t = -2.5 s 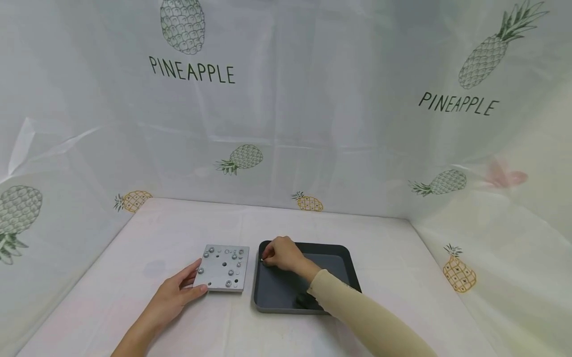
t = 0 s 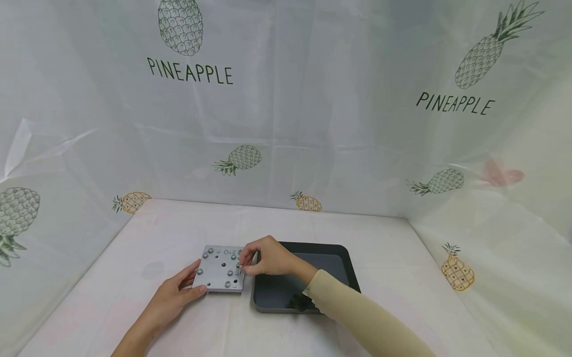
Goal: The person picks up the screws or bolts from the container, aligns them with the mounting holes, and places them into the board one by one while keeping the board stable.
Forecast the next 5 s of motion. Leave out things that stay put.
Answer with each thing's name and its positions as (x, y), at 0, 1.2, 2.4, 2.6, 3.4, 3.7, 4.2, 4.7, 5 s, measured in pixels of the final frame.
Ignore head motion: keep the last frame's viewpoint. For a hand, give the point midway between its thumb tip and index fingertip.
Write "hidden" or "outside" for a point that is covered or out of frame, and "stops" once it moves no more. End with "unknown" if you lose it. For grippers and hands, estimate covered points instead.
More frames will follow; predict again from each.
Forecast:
small silver screw: (240, 269) (236, 279) stops
right hand: (241, 273) (236, 281) (273, 257) (270, 260) (273, 263) (273, 263) (274, 263) (270, 262) (266, 258)

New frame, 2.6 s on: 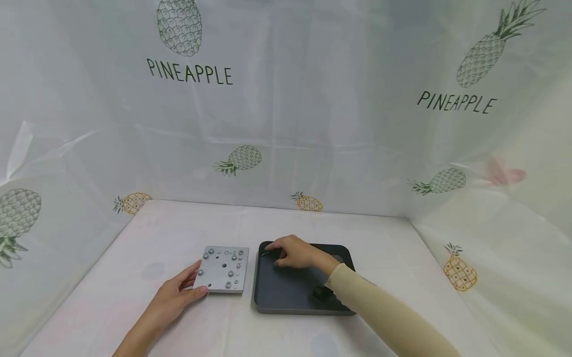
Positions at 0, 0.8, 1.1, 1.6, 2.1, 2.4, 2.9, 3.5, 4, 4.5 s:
small silver screw: (265, 254) (271, 258) (271, 258) (271, 260) (268, 262) (265, 256) (249, 253) (233, 253) (220, 255) (216, 253)
right hand: (271, 260) (273, 263) (273, 263) (275, 263) (270, 262) (266, 259) (249, 256) (232, 256) (219, 257) (215, 257)

